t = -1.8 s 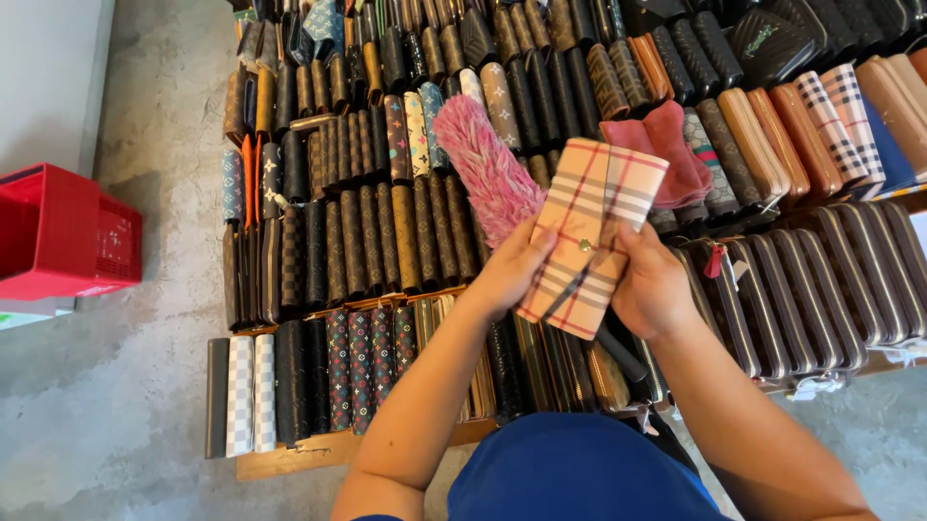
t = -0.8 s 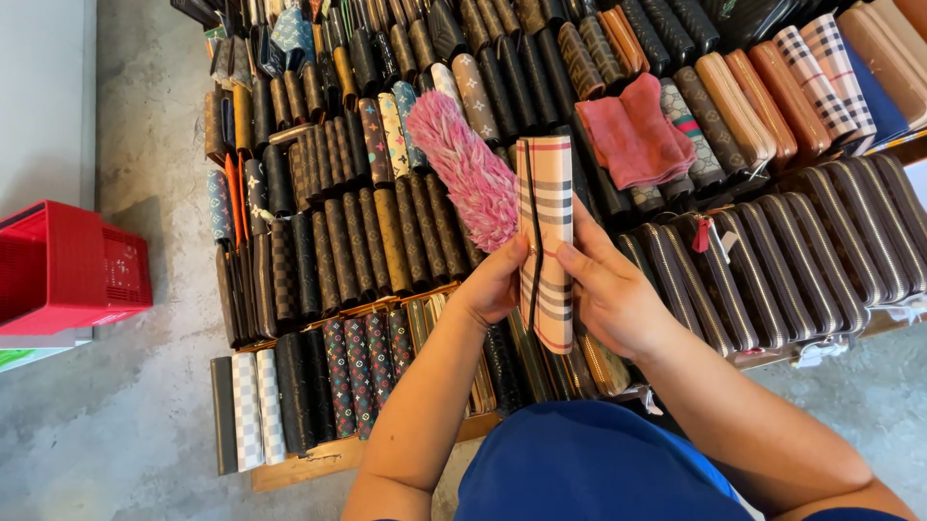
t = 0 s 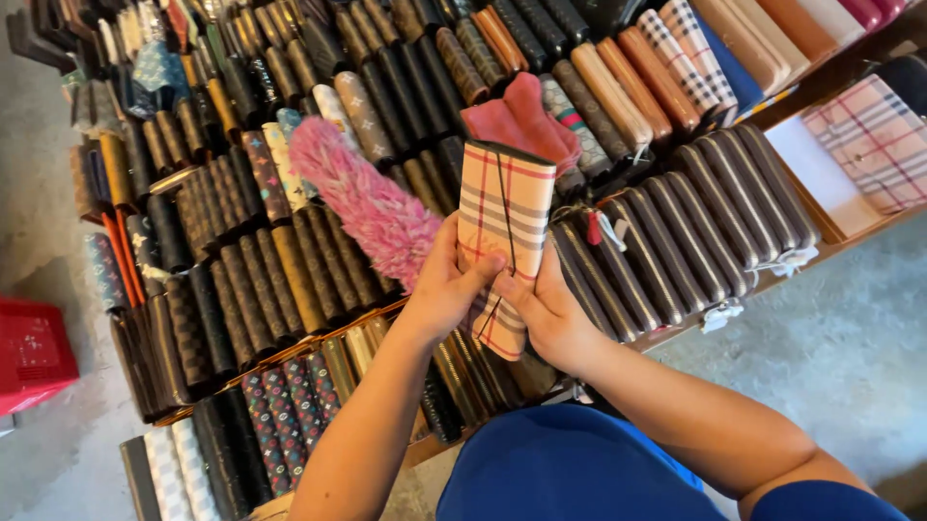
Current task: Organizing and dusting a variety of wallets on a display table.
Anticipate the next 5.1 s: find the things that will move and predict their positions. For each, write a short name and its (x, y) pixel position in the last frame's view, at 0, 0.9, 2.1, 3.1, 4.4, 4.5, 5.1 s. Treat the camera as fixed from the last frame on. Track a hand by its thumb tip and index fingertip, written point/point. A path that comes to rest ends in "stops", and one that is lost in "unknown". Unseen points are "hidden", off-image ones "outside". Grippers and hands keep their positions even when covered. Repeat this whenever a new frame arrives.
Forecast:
beige plaid wallet with black cord: (504, 246) (926, 143) (853, 149) hidden hidden hidden hidden
left hand: (520, 261)/(493, 209) (833, 121)/(887, 98) (849, 121)/(810, 90) (364, 386)/(321, 370) (385, 400)/(339, 374) (385, 400)/(340, 374) (234, 461)/(185, 458)
right hand: (501, 281)/(520, 206) outside (861, 210)/(884, 214) (550, 329)/(534, 267) (477, 335)/(472, 287) stops

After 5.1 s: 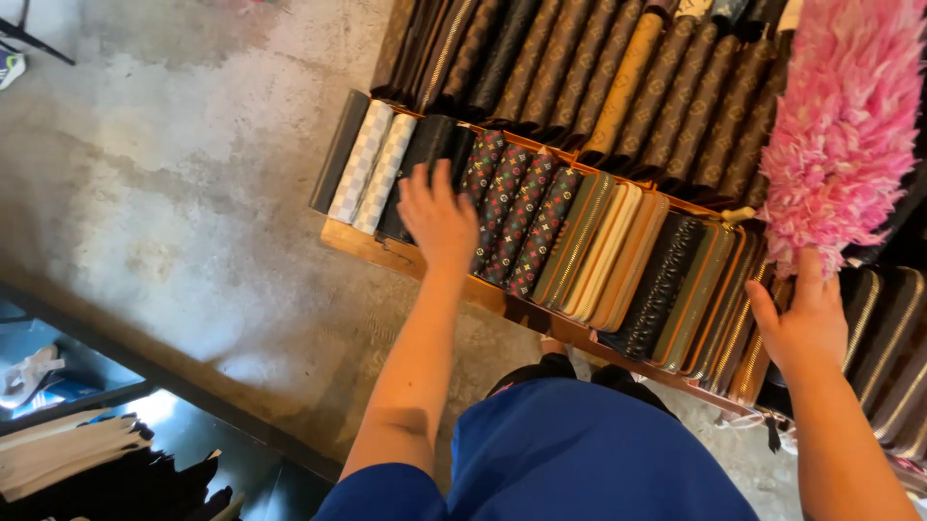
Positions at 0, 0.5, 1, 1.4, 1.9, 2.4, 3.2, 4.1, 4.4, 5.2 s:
dark gray long wallet: (339, 152) (339, 152) (345, 131) (354, 128) (346, 155) (318, 155) (606, 197) (365, 148) (358, 144) (385, 164)
left hand: (461, 198)/(441, 163) (433, 196)/(416, 163) (353, 169)/(321, 153) (352, 166)/(335, 163) (343, 201)/(325, 174) (319, 198)/(295, 183) (565, 251)/(592, 175) (356, 165)/(350, 146) (341, 169)/(328, 145) (370, 185)/(357, 149)
right hand: (752, 291)/(798, 253) (748, 283)/(795, 248) (751, 283)/(799, 246) (757, 279)/(803, 242) (756, 281)/(799, 243) (754, 290)/(789, 246) (769, 295)/(815, 254) (771, 293)/(778, 262) (551, 250)/(563, 211) (540, 248)/(553, 212)

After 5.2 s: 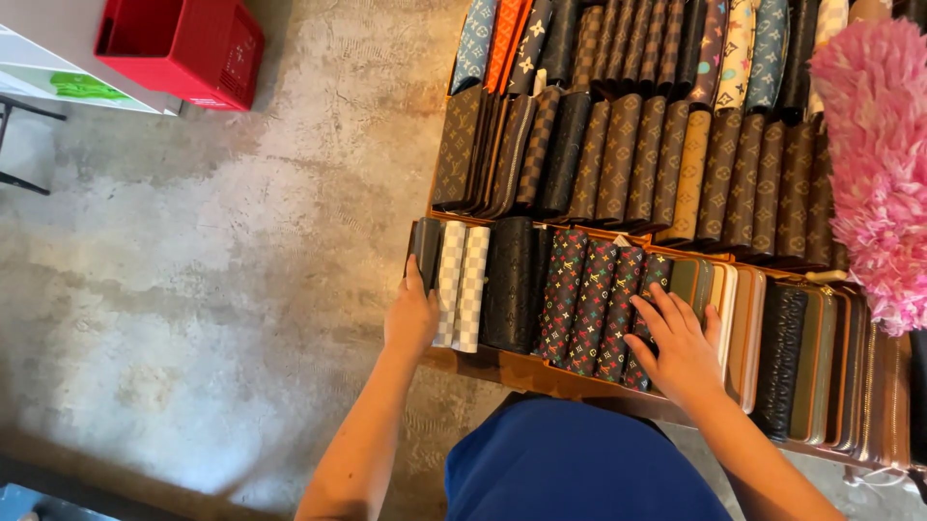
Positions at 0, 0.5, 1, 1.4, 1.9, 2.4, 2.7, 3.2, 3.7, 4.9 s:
bunch of slim brown wallets: (469, 149) (469, 149) (469, 149) (469, 149) (469, 149) (469, 149) (473, 121) (458, 122) (461, 125) (466, 142)
left hand: (430, 296)/(409, 260) (426, 270)/(407, 236) (559, 217)/(579, 130) (524, 157)/(518, 91) (535, 141)/(506, 56) (549, 192)/(478, 127) (496, 179)/(451, 122) (473, 165)/(439, 116) (484, 173)/(435, 124) (469, 168)/(438, 138)
right hand: (628, 337)/(634, 298) (626, 335)/(630, 295) (641, 341)/(649, 302) (637, 339)/(643, 302) (640, 335)/(646, 298) (615, 274)/(615, 242) (524, 193)/(521, 165) (525, 185)/(539, 146) (502, 211)/(523, 163) (506, 233)/(513, 208)

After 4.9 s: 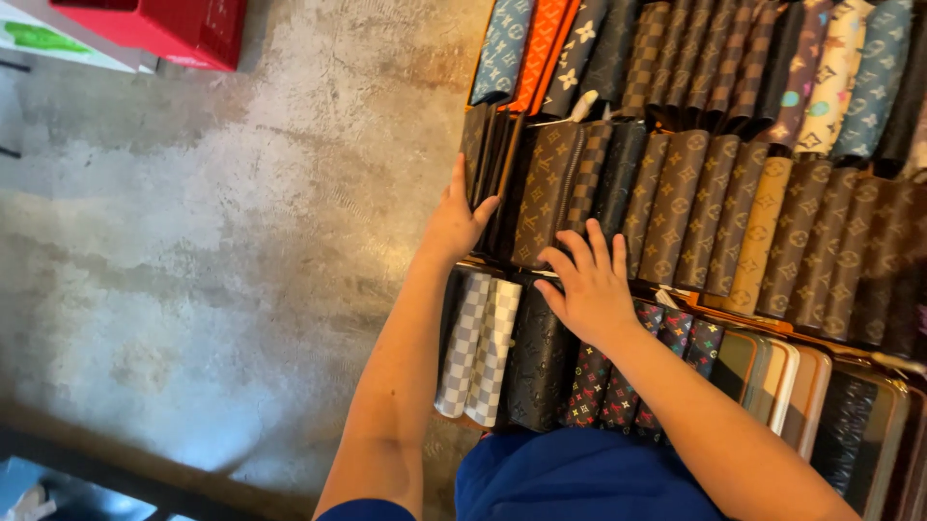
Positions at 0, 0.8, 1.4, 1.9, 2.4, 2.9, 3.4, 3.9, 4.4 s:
pink fluffy duster: outside outside outside outside (693, 195) stops
bunch of slim brown wallets: (490, 166) (491, 164) (503, 155) (513, 176) stops
left hand: (493, 197)/(456, 158) (480, 176)/(457, 171) (506, 166)/(468, 170) (654, 272)/(632, 213) (803, 335)/(802, 286) (791, 320)/(790, 277) (789, 319)/(785, 278) (787, 325)/(791, 282) (826, 317)/(821, 270)
right hand: (538, 283)/(547, 255) (678, 391)/(699, 340) (709, 398)/(728, 359) outside (926, 448)/outside outside outside outside outside

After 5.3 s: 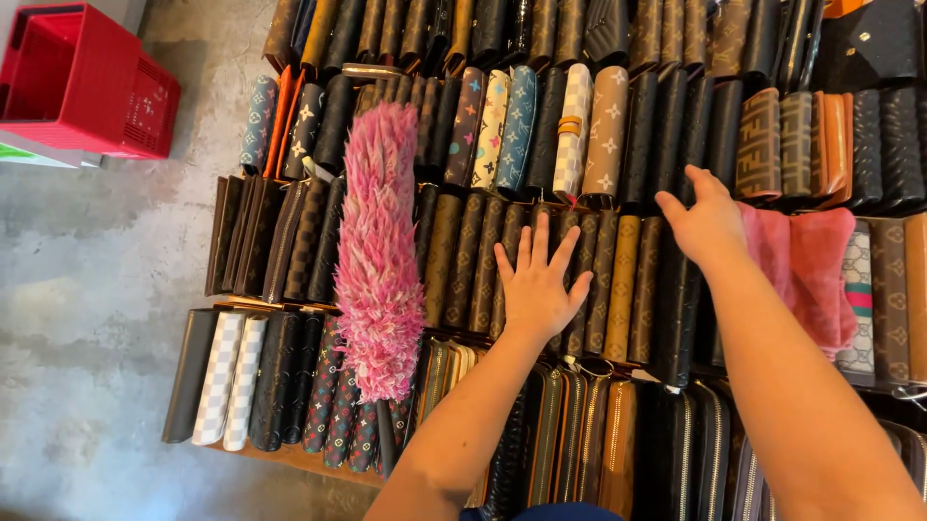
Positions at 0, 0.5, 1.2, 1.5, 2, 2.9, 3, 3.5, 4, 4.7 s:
coral red cloth: (800, 272) (800, 272) (800, 272) (800, 272) (800, 272) (553, 287) (556, 307) (568, 319) stops
left hand: (588, 272)/(575, 227) (491, 173)/(448, 152) (510, 184)/(480, 149) (514, 184)/(490, 157) (580, 313)/(554, 259) (545, 320)/(521, 248) (593, 335)/(557, 259) (603, 340)/(576, 283) (600, 332)/(574, 276) (602, 328)/(582, 276)
right hand: (661, 192)/(690, 168) (660, 190)/(680, 171) (653, 190)/(671, 174) (629, 268)/(672, 206) (712, 342)/(753, 303) (804, 299)/(808, 281) (827, 304)/(842, 287) (829, 306)/(855, 295) outside outside

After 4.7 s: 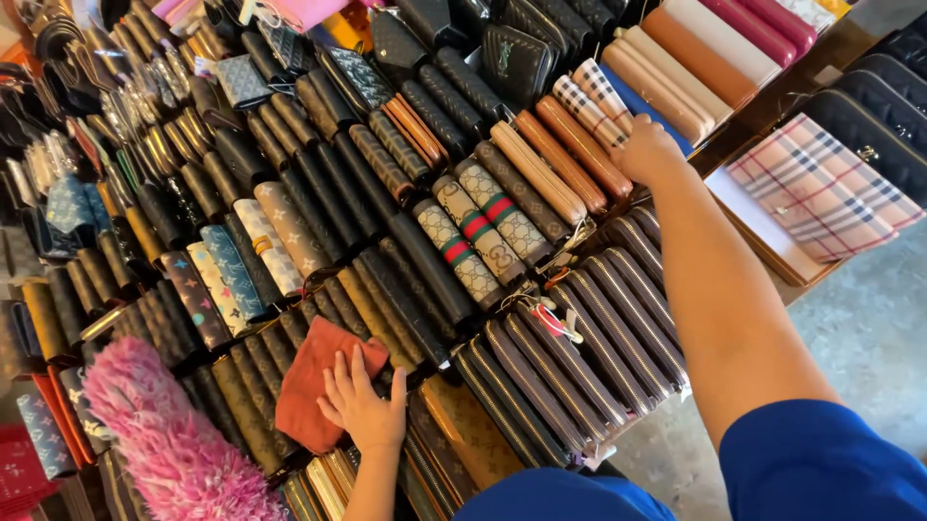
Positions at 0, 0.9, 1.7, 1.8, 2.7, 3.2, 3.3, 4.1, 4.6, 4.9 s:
pink fluffy duster: (177, 441) (177, 441) (177, 441) (177, 441) (177, 441) (244, 364) (298, 329) (365, 413) (432, 337) (387, 365)
beige and black plaid wallet: (589, 113) (763, 169) (448, 439) (448, 444) outside outside outside (319, 494) (264, 500) (299, 512)
beige and black plaid wallet: (610, 101) (800, 159) (412, 483) (411, 496) (418, 520) stops
left hand: (402, 373)/(356, 350) (400, 366)/(354, 344) (402, 432)/(377, 410) (378, 456)/(348, 441) outside outside outside/(246, 506) (229, 516)/(215, 495) (308, 477)/(218, 484) (280, 518)/(269, 465)
right hand: (614, 152)/(643, 134) (803, 208)/(722, 193) (485, 457)/(481, 435) (490, 439)/(488, 418) outside/(306, 479) outside (334, 509)/(342, 489) outside/(508, 488) (594, 504)/(579, 485) (526, 481)/(530, 464)

